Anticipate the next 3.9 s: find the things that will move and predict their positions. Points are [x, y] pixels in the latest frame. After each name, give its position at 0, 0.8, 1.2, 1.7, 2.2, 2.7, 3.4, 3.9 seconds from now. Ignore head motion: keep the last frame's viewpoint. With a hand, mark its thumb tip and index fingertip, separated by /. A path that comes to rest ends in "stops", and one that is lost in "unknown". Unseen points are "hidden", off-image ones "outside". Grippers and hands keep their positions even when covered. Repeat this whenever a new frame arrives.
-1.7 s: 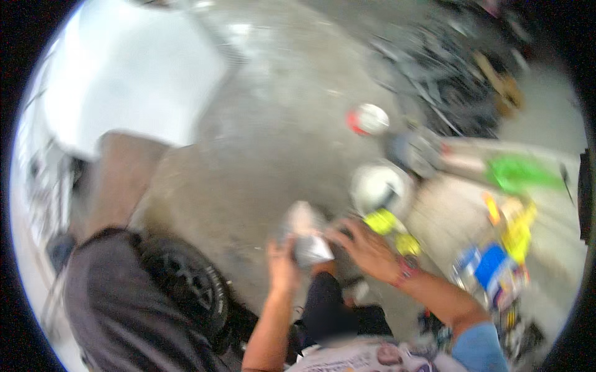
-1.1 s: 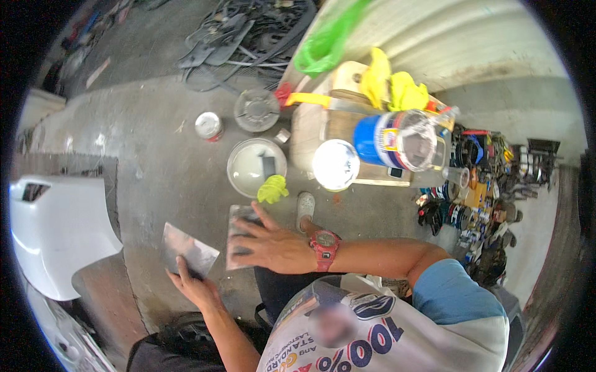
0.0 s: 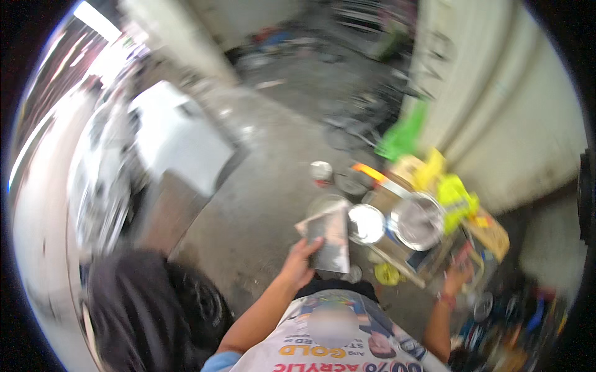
metal putty spreader: [328, 242] [264, 286] [225, 319] [190, 300] [144, 263] [120, 231] [107, 227] [102, 242]
metal putty spreader: [319, 225] [249, 272] [212, 311] [180, 294] [138, 260] [117, 230] [105, 227] [100, 245]
red hardener tube: [461, 256] [396, 274] [369, 278] [292, 251] [198, 218] [188, 202] [148, 184] [115, 212]
left hand: [320, 238]/[325, 233] [255, 285]/[261, 275] [218, 321]/[223, 312] [186, 303]/[188, 298] [140, 266]/[143, 263] [118, 233]/[121, 231] [105, 228]/[108, 228] [100, 244]/[103, 244]
right hand: [456, 257]/[465, 254] [412, 261]/[422, 250] [365, 281]/[369, 273] [308, 255]/[314, 252] [212, 222]/[216, 216] [199, 206]/[205, 200] [153, 185]/[161, 180] [122, 209]/[123, 208]

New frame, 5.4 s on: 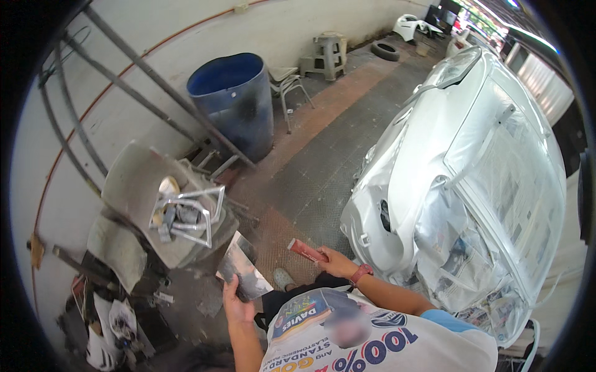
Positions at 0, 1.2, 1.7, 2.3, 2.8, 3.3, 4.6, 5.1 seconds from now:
metal putty spreader: [244, 273] [301, 85] [321, 65] [332, 79] [337, 84] [340, 81] [338, 71] [350, 76]
metal putty spreader: [237, 256] [305, 78] [327, 61] [338, 80] [341, 85] [345, 81] [343, 68] [357, 73]
red hardener tube: [309, 252] [356, 134] [355, 180] [351, 140] [350, 135] [353, 138] [340, 164] [321, 182]
left hand: [233, 275]/[233, 264] [296, 78]/[299, 81] [317, 59]/[320, 63] [330, 73]/[331, 78] [335, 77]/[335, 83] [339, 75]/[339, 81] [337, 66]/[340, 73] [350, 70]/[354, 78]
right hand: [314, 263]/[315, 253] [352, 135]/[355, 139] [349, 181]/[355, 185] [348, 138]/[353, 144] [348, 133]/[351, 139] [350, 136]/[353, 142] [332, 162]/[339, 169] [313, 179]/[319, 187]

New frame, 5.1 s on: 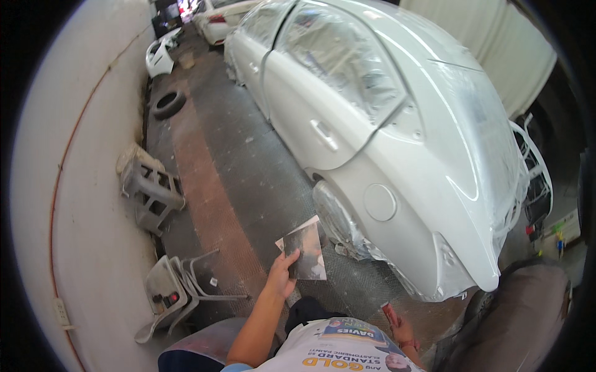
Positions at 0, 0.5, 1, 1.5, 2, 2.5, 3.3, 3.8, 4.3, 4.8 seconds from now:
metal putty spreader: [304, 253] [455, 307] [484, 329] [506, 308] [520, 278] [526, 251] [534, 210] [540, 200] [543, 200] [547, 204]
metal putty spreader: [298, 234] [467, 286] [494, 320] [511, 297] [522, 269] [527, 243] [533, 203] [540, 196] [544, 197] [548, 202]
red hardener tube: [392, 316] [402, 356] [439, 344] [469, 334] [510, 294] [529, 258] [539, 223] [547, 212] [550, 210] [552, 215]
left hand: [297, 250]/[302, 243] [456, 301]/[457, 295] [489, 324]/[486, 322] [509, 303]/[505, 304] [522, 274]/[518, 275] [528, 247]/[523, 248] [535, 205]/[530, 207] [541, 198]/[538, 199] [544, 198]/[542, 199] [548, 202]/[546, 204]
right hand: [390, 324]/[395, 318] [402, 353]/[400, 355] [436, 345]/[433, 345] [467, 337]/[463, 336] [510, 297]/[507, 296] [530, 260]/[528, 258] [541, 222]/[538, 221] [548, 210]/[546, 210] [551, 208]/[550, 208] [552, 213]/[552, 215]

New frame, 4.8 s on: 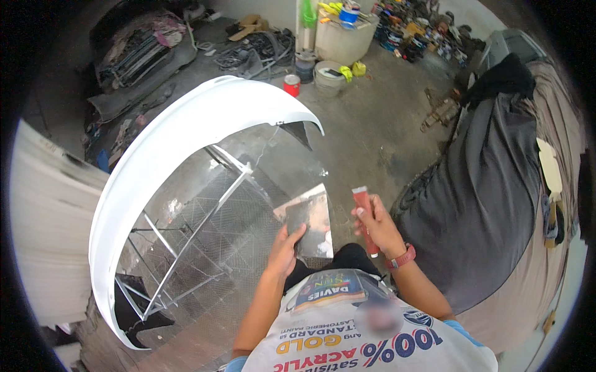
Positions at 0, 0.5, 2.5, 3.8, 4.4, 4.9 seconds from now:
metal putty spreader: [309, 227] [346, 150] [385, 41] [347, 28] [363, 24] [377, 33]
metal putty spreader: [300, 206] [340, 133] [379, 35] [339, 25] [355, 22] [358, 23]
red hardener tube: [366, 220] [394, 157] [400, 34] [356, 33] [353, 33] [357, 23]
left hand: [304, 226]/[304, 216] [343, 147]/[343, 144] [384, 37]/[381, 41] [345, 24]/[341, 29] [363, 21]/[358, 25] [379, 31]/[372, 36]
right hand: [359, 210]/[359, 204] [386, 151]/[379, 153] [396, 39]/[395, 42] [360, 33]/[359, 35] [359, 32]/[361, 37] [360, 22]/[354, 23]

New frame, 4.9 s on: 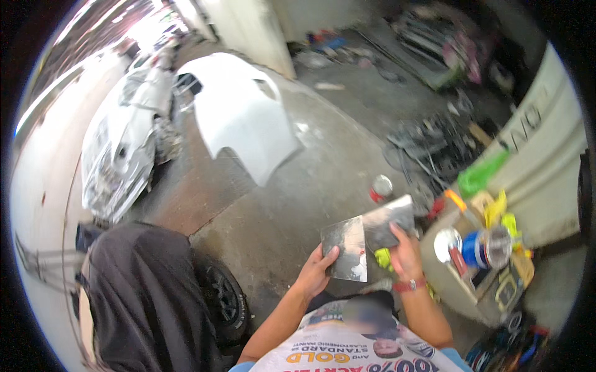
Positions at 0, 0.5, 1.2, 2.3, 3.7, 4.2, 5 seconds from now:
metal putty spreader: [345, 249] [211, 251] [182, 233] [144, 180] [147, 147] [153, 124] [153, 111]
metal putty spreader: [387, 221] [248, 250] [194, 205] [161, 168] [156, 130] [159, 120] [153, 109]
left hand: [338, 247]/[342, 238] [203, 255]/[198, 250] [173, 234]/[172, 237] [138, 183]/[141, 182] [142, 146]/[142, 150] [149, 123]/[152, 125] [149, 110]/[153, 112]
right hand: [390, 224]/[390, 214] [261, 262]/[234, 263] [208, 217]/[190, 219] [158, 166]/[160, 163] [157, 137]/[151, 135] [160, 125]/[156, 121] [153, 113]/[150, 111]

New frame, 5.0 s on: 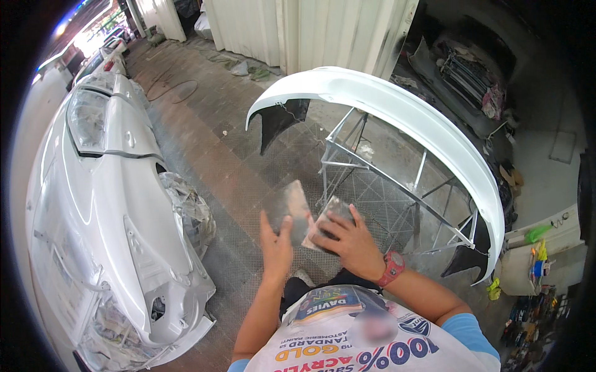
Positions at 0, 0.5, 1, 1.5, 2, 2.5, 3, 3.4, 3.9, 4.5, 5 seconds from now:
metal putty spreader: [287, 214] [282, 199] [279, 148] [274, 133] [242, 118] [246, 127] [287, 154] [352, 205] [401, 255] [394, 248] [398, 251]
metal putty spreader: [329, 225] [329, 193] [317, 160] [304, 133] [282, 119] [250, 145] [336, 172] [358, 252] [407, 295] [407, 298] [410, 292]
left hand: [287, 218]/[266, 209] [275, 198]/[263, 190] [280, 151]/[260, 146] [269, 130]/[262, 124] [234, 111]/[229, 116] [240, 124]/[242, 122] [282, 148]/[280, 141] [350, 205]/[347, 188] [403, 256]/[399, 233] [395, 248]/[390, 225] [398, 255]/[391, 228]
right hand: [342, 241]/[316, 231] [333, 214]/[317, 196] [328, 204]/[305, 169] [314, 140]/[303, 116] [291, 130]/[279, 106] [254, 169]/[237, 148] [328, 194]/[320, 170] [350, 274]/[350, 253] [405, 304]/[417, 287] [388, 310]/[392, 295] [395, 306]/[405, 289]

